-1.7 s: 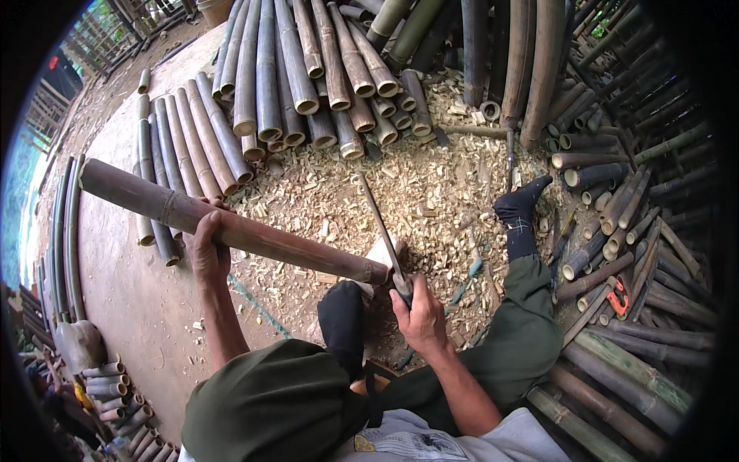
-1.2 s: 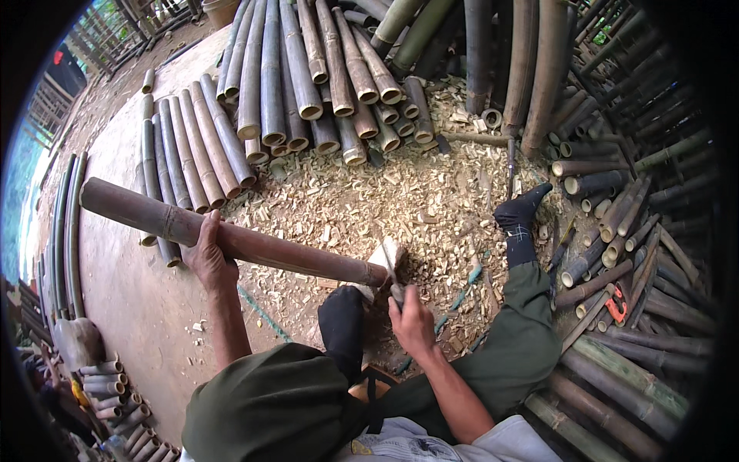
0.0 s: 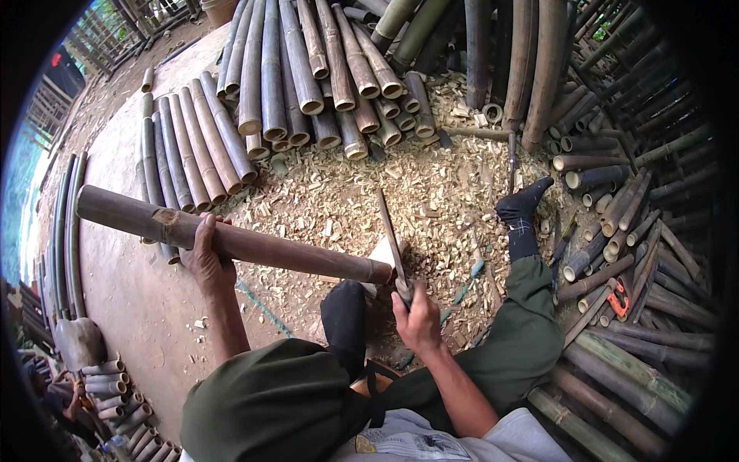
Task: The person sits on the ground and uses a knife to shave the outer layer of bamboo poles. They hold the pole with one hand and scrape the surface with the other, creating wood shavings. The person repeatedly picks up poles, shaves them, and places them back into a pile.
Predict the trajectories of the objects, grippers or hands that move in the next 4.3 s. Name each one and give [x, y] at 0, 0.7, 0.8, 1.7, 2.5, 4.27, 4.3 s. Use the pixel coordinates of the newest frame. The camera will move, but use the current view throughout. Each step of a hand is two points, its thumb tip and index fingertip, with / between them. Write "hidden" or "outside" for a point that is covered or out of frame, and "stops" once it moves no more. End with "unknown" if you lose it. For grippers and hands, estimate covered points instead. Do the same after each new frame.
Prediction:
long knife with dark handle: [393, 245] [383, 238] [395, 266] [392, 266] [389, 272] [387, 247] [383, 234]
reddish-brown bamboo pole: [231, 240] [226, 251] [228, 251] [225, 249] [217, 256] [210, 250] [210, 248]
left hand: [208, 219]/[201, 216] [202, 240]/[191, 218] [202, 243]/[192, 218] [190, 235]/[187, 216] [196, 262]/[175, 216] [209, 236]/[179, 219] [212, 234]/[181, 217]

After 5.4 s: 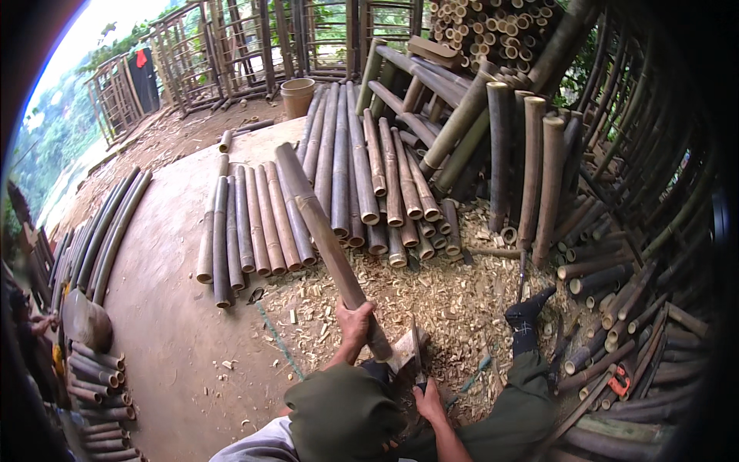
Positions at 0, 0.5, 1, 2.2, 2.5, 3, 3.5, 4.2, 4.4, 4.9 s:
long knife with dark handle: [417, 352] [423, 358] [424, 362] [419, 362] [425, 366] [424, 357] [425, 355] [412, 334] [408, 335] [406, 317]
reddish-brown bamboo pole: [330, 252] [268, 281] [238, 234] stops
dark grey bamboo pole: [293, 216] [293, 216] [293, 216] [293, 211] [297, 209] [307, 236] [308, 300] [303, 290] [303, 287] [304, 284]
left hand: [373, 303]/[360, 298] [286, 299]/[274, 295] [282, 256]/[268, 243] [316, 264]/[291, 245] [303, 255]/[286, 251] [288, 260]/[308, 253] [307, 273]/[302, 276] [311, 280]/[302, 273] [314, 279]/[304, 268] [322, 283]/[311, 269]
right hand: [413, 387]/[428, 379] [417, 392]/[433, 382] [417, 394]/[431, 386] [414, 395]/[428, 386] [413, 397]/[423, 392] [420, 390]/[426, 389] [423, 388]/[434, 381] [414, 371]/[424, 370] [414, 371]/[424, 371] [410, 359]/[422, 359]

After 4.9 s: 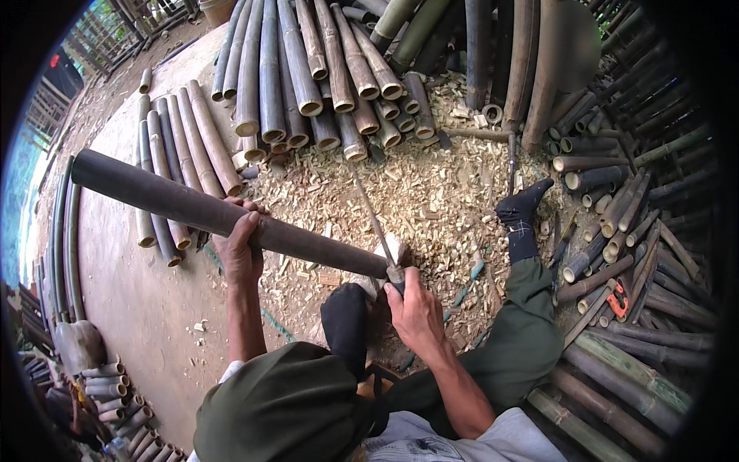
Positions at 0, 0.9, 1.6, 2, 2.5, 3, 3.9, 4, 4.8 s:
long knife with dark handle: [378, 231] [411, 235] [390, 237] [393, 229] [405, 236] [400, 234] [401, 274] [401, 271] [398, 242]
dark grey bamboo pole: [234, 222] [236, 221] [228, 230] [230, 225] [231, 223] [230, 232] [231, 237] [231, 235] [226, 247]
left hand: [254, 214]/[239, 198] [265, 226]/[245, 198] [244, 212]/[229, 207] [249, 214]/[230, 201] [254, 226]/[234, 200] [231, 209]/[220, 206] [237, 231]/[221, 207] [227, 227]/[215, 209] [226, 229]/[207, 215]
right hand: [390, 287]/[405, 283] [400, 290]/[412, 282] [399, 291]/[414, 288] [400, 287]/[413, 286] [399, 293]/[410, 287] [399, 295]/[413, 289] [402, 301]/[415, 297] [405, 302]/[419, 299] [398, 296]/[411, 291]

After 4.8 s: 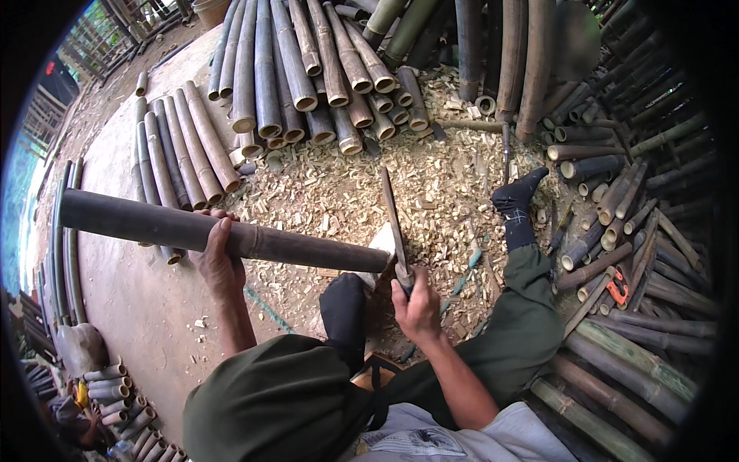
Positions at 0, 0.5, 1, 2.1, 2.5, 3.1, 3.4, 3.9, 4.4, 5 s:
long knife with dark handle: [395, 229] [398, 223] [395, 257] [395, 245] [410, 265] [444, 261] [445, 258] [417, 244] [413, 243] [403, 243]
dark grey bamboo pole: [225, 237] [226, 237] [227, 238] [224, 270] [239, 247] [347, 208] [348, 204] [209, 141] [250, 217] [253, 232]
left hand: [226, 219]/[207, 206] [218, 216]/[206, 213] [227, 230]/[208, 211] [231, 293]/[211, 249] [206, 240]/[206, 227] [312, 247]/[298, 229] [316, 249]/[304, 232] [193, 106]/[202, 106] [210, 186]/[212, 186] [229, 200]/[222, 204]
right hand: [396, 282]/[410, 278] [397, 279]/[410, 271] [398, 281]/[411, 279] [405, 293]/[419, 289] [405, 298]/[403, 295] [436, 295]/[423, 288] [429, 284]/[427, 282] [401, 284]/[411, 267] [405, 287]/[419, 273] [406, 297]/[419, 279]

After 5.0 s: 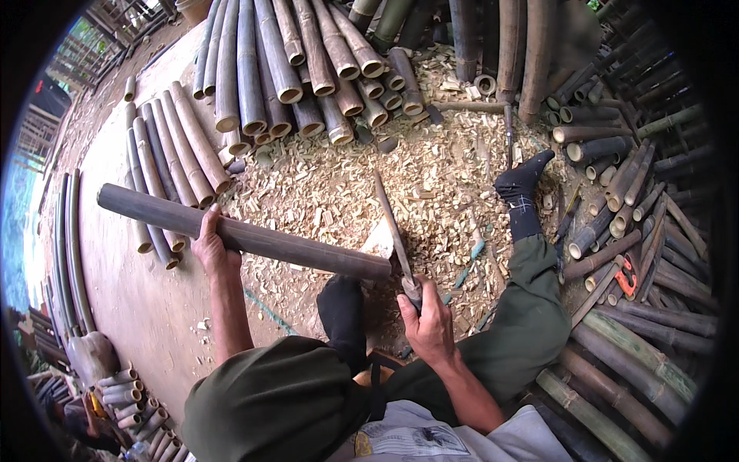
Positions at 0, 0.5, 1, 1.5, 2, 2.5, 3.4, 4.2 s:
long knife with dark handle: [396, 240] [391, 219] [402, 221] [405, 261] [394, 250] [390, 245] [394, 248] [407, 216]
dark grey bamboo pole: [242, 236] [230, 232] [220, 234] [222, 229] [218, 233] [220, 226] [216, 233] [212, 236]
left hand: [215, 205]/[209, 209] [212, 203]/[199, 208] [213, 205]/[204, 209] [220, 210]/[206, 208] [219, 219]/[202, 210] [209, 213]/[196, 204] [213, 217]/[199, 207] [207, 216]/[193, 206]
right hand: [401, 298]/[414, 277] [396, 286]/[411, 276] [397, 285]/[410, 272] [395, 287]/[409, 281] [399, 286]/[414, 283] [395, 274]/[409, 272] [397, 283]/[413, 279] [398, 281]/[414, 275]

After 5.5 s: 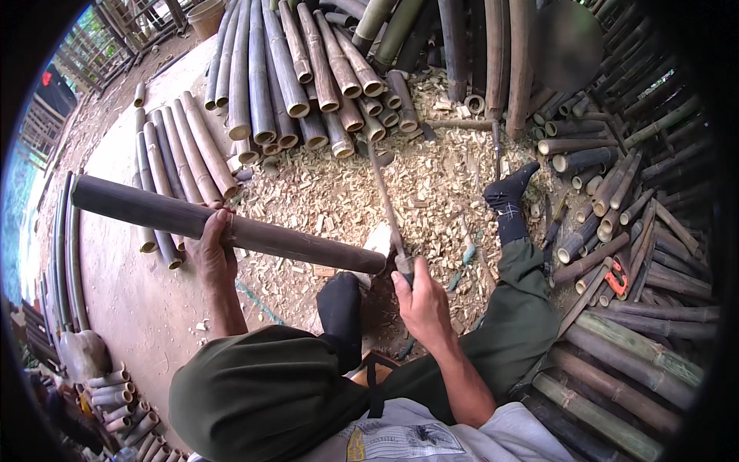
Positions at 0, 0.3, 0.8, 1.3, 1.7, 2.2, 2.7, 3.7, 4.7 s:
long knife with dark handle: [390, 217] [389, 240] [388, 248] [391, 243] [393, 251] [392, 248] [415, 252] [424, 252] [416, 249]
dark grey bamboo pole: [229, 229] [231, 232] [221, 232] [228, 234] [225, 234] [228, 234] [222, 205] [200, 126] [200, 126]
left hand: [219, 211]/[209, 202] [211, 212]/[201, 206] [216, 212]/[206, 208] [203, 210]/[196, 207] [206, 200]/[198, 198] [212, 221]/[194, 206] [300, 221]/[282, 215] [240, 187]/[230, 173] [207, 186]/[237, 163]
right hand: [396, 277]/[408, 270] [396, 282]/[409, 277] [396, 282]/[408, 282] [399, 281]/[411, 280] [400, 285]/[412, 284] [397, 291]/[410, 288] [414, 287]/[418, 289] [416, 292]/[421, 294] [412, 287]/[418, 288]

